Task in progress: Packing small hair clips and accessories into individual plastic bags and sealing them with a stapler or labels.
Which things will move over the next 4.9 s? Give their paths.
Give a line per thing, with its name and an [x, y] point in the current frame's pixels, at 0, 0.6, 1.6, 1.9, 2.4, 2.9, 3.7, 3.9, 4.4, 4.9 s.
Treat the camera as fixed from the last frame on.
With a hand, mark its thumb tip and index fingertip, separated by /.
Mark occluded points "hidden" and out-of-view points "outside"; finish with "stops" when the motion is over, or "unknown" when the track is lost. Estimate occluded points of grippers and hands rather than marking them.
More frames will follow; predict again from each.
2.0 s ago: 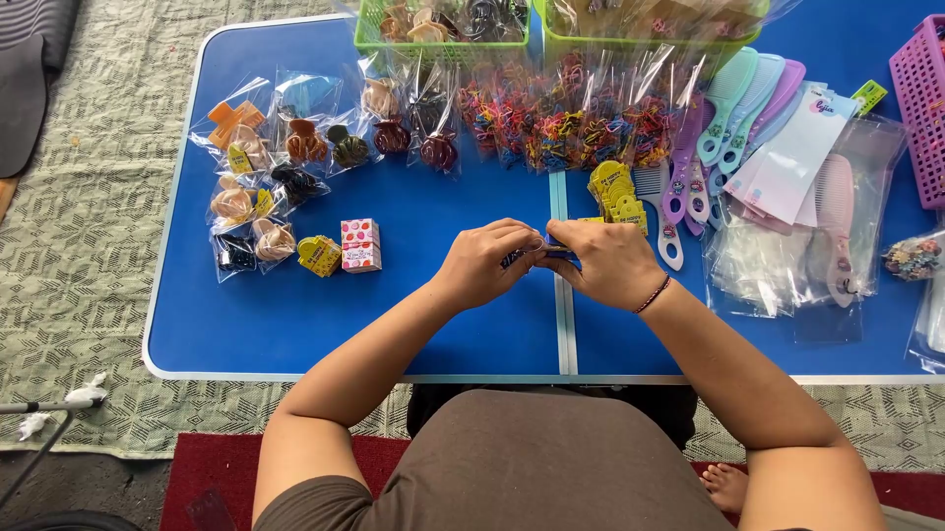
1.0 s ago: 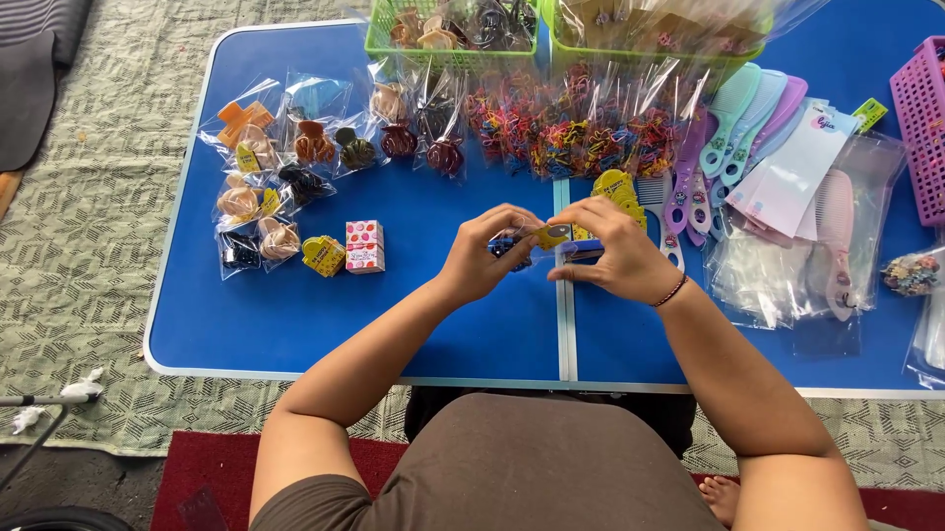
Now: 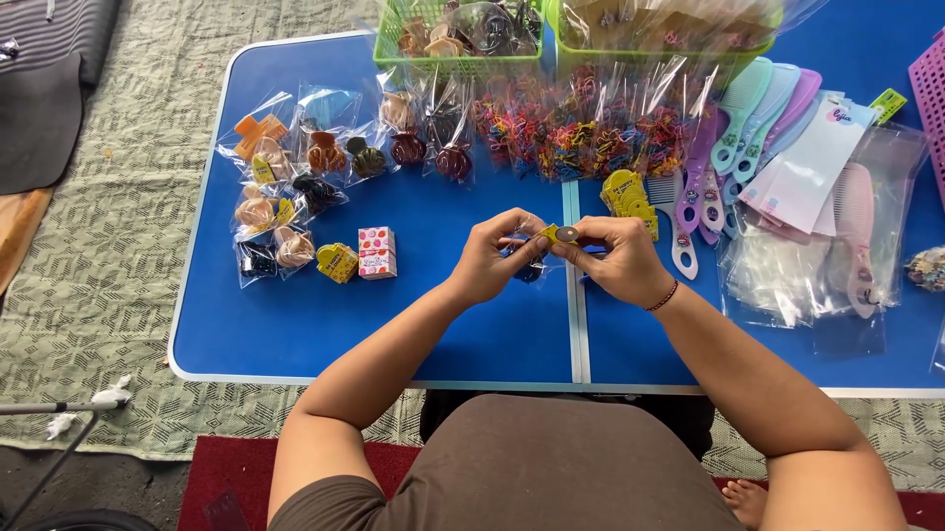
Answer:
bagged black hair claw with yellow tag: [529, 260] [529, 266] [222, 216] [273, 245] hidden hidden [264, 241] stops
bagged amber-brown hair claw: [326, 152] [326, 152] [326, 152] [326, 152] [326, 152] [316, 149] [563, 247] [544, 275] [553, 279] [552, 269]
left hand: [548, 237]/[547, 239] [552, 241]/[545, 250] [244, 202]/[207, 212] [313, 237]/[265, 241] [291, 177]/[246, 170] [330, 164]/[301, 146] [569, 272]/[561, 215] [545, 227]/[560, 221] [526, 219]/[544, 205] [534, 228]/[539, 219]
right hand: [553, 243]/[555, 252] [550, 251]/[553, 258] [589, 214]/[585, 201] [586, 218]/[575, 202] [584, 220]/[572, 208] [584, 216]/[572, 206] [578, 218]/[565, 217] [564, 230]/[552, 239] [574, 221]/[563, 212] [560, 239]/[554, 231]

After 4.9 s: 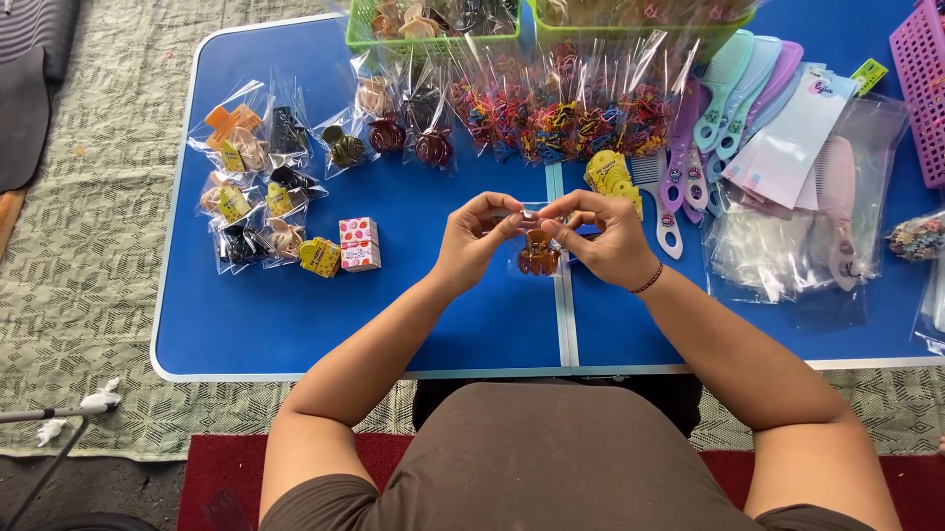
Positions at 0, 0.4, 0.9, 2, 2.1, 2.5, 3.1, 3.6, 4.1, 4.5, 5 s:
bagged amber-brown hair claw: [537, 255] [533, 258] [524, 255] [523, 257] [523, 258] [507, 241] [509, 247] [509, 250] [511, 255] [516, 261] [515, 275]
yellow label tag: hidden hidden hidden hidden hidden [583, 214] [583, 214] [579, 216] [576, 198] [553, 219] [554, 227]
left hand: [518, 214]/[523, 205] [522, 219]/[517, 192] [532, 222]/[538, 216] [537, 227]/[538, 226] [539, 230]/[540, 225] [516, 206]/[519, 211] [521, 212]/[521, 214] [525, 216]/[526, 221] [527, 218]/[529, 224] [535, 229]/[536, 234] [542, 242]/[542, 247]
right hand: [545, 224]/[538, 216] [543, 224]/[540, 207] [546, 222]/[544, 212] [540, 235]/[539, 219] [540, 235]/[540, 217] [618, 177]/[624, 156] [617, 198]/[613, 169] [586, 211]/[587, 203] [582, 190]/[577, 168] [565, 210]/[558, 201] [563, 226]/[559, 217]

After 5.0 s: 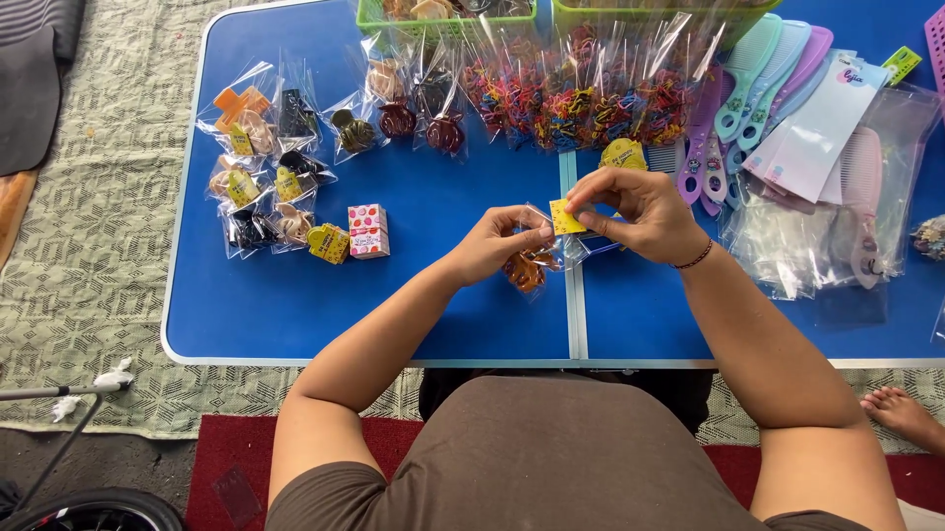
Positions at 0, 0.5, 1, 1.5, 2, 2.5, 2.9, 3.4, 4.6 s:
yellow label tag: [569, 217] [577, 192] [566, 205] [566, 226] [569, 231] [565, 240] [565, 238] [562, 228] [560, 222]
right hand: [577, 216]/[573, 207] [594, 200]/[594, 197] [590, 200]/[575, 206] [581, 212]/[567, 215] [574, 231]/[572, 228] [571, 248]/[561, 207] [571, 249]/[559, 202] [565, 239]/[560, 197] [560, 229]/[555, 199]

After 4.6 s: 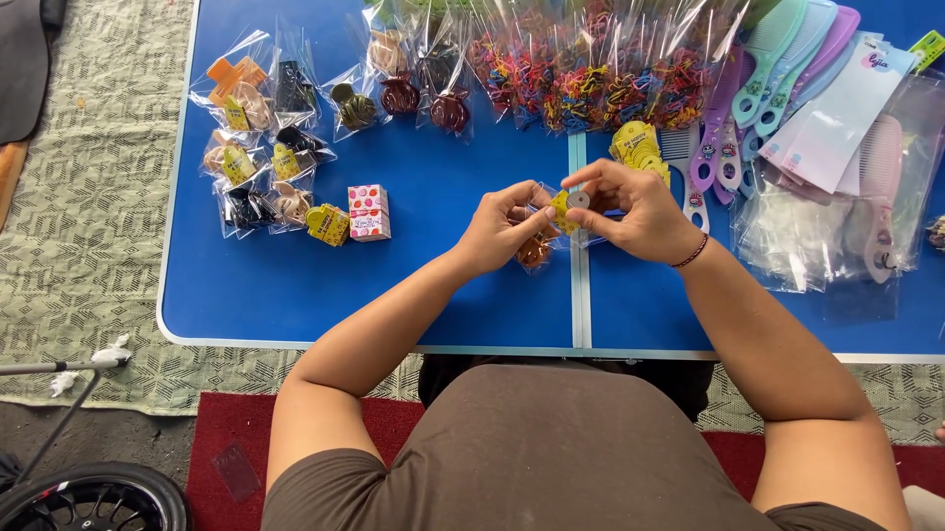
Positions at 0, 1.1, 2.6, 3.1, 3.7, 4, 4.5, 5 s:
blue stapler: hidden [615, 191] [610, 186] [622, 179] [594, 197] [573, 217] [571, 223] [570, 225]
bagged amber-brown hair claw: [533, 246] [525, 229] [520, 221] [529, 225] [548, 221] [558, 232] stops
yellow label tag: [569, 208] [562, 202] [545, 176] [553, 181] [570, 215] [570, 228] stops
left hand: [556, 211]/[559, 215] [552, 209]/[547, 212] [524, 176]/[527, 180] [539, 186]/[538, 190] [548, 213]/[549, 215] [552, 226]/[554, 225] stops
right hand: [569, 215]/[564, 184] [600, 200]/[601, 166] [572, 219]/[584, 161] [574, 196]/[589, 165] [562, 223]/[569, 168] [565, 235]/[566, 200] [569, 238]/[571, 210] [568, 237]/[575, 216]

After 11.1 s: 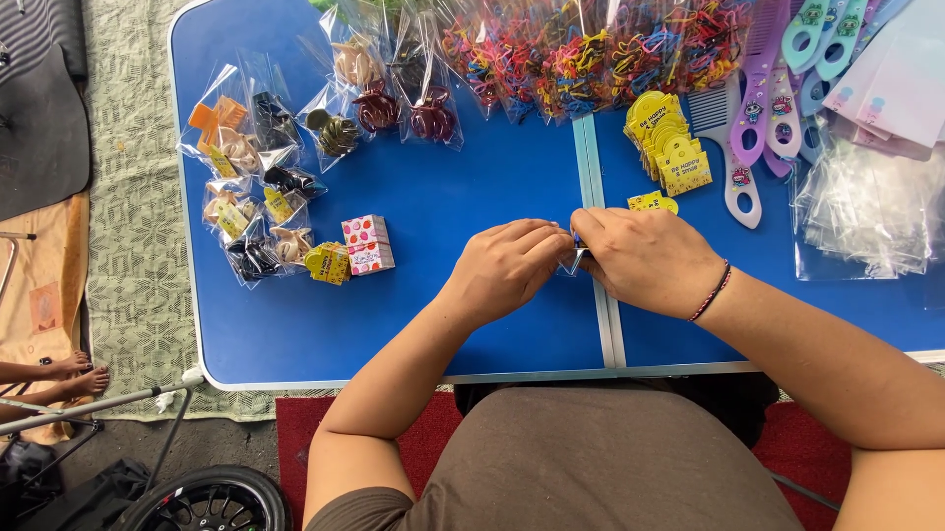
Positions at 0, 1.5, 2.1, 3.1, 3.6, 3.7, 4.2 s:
blue stapler: [580, 243] [578, 241] [579, 242] [642, 219] hidden hidden hidden
bagged amber-brown hair claw: [570, 263] [567, 260] [569, 260] [554, 236] stops
yellow label tag: [579, 257] [576, 254] [577, 254] [564, 225] stops
left hand: [561, 252]/[567, 246] [560, 250]/[565, 242] [559, 249]/[564, 243] [541, 230]/[546, 230] stops
right hand: [576, 258]/[586, 237] [575, 253]/[584, 235] [578, 254]/[586, 238] [566, 229]/[570, 224] [564, 229]/[564, 229] stops

